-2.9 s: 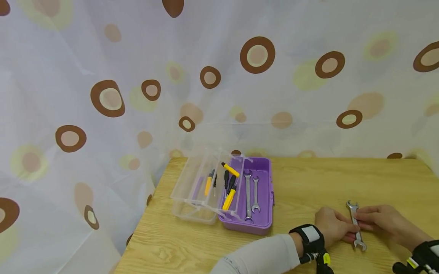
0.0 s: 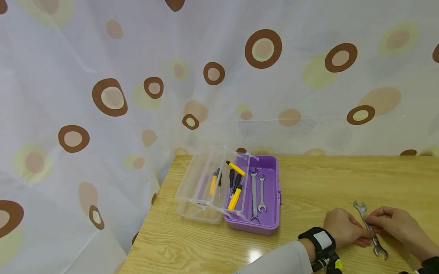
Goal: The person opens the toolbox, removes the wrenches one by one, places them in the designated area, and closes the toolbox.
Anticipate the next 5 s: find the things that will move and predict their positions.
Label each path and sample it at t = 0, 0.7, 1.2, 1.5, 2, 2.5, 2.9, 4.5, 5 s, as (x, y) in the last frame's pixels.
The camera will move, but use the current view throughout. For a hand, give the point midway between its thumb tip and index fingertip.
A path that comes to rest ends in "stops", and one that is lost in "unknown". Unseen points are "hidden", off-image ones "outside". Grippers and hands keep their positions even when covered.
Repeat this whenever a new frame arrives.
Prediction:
left hand: (370, 231) (371, 232) (355, 199) (325, 176) (290, 165) (273, 173) (267, 176) unknown
right hand: (363, 216) (366, 210) (364, 192) (342, 182) (309, 174) (297, 170) (290, 173) (277, 177) (277, 178)

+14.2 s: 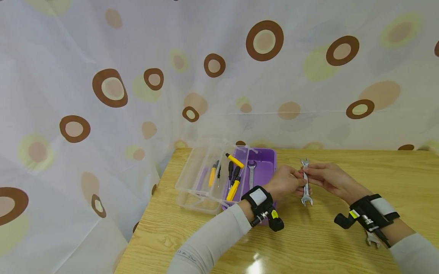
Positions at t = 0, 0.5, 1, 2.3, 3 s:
small silver open-end wrench: (306, 182) (312, 186) (317, 189) (328, 201) (336, 205)
left hand: (308, 180) (314, 184) (319, 187) (331, 204) (340, 210)
right hand: (305, 167) (311, 171) (314, 174) (323, 187) (333, 191)

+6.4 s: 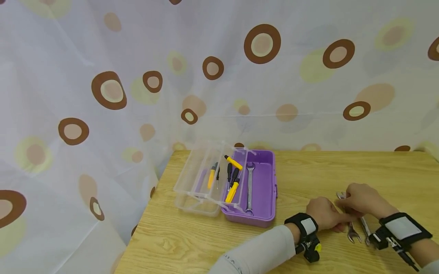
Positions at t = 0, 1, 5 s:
left hand: (346, 219) (337, 199) unknown
right hand: (343, 202) (323, 173) (276, 169)

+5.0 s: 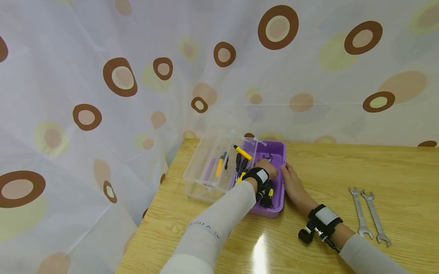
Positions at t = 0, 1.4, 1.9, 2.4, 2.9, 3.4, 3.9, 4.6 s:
silver combination wrench: hidden hidden (271, 177) (269, 176) (262, 176) (261, 174) stops
right hand: (286, 162) (286, 162) (285, 165) (287, 162) (289, 152) (266, 155) (264, 157) (262, 153)

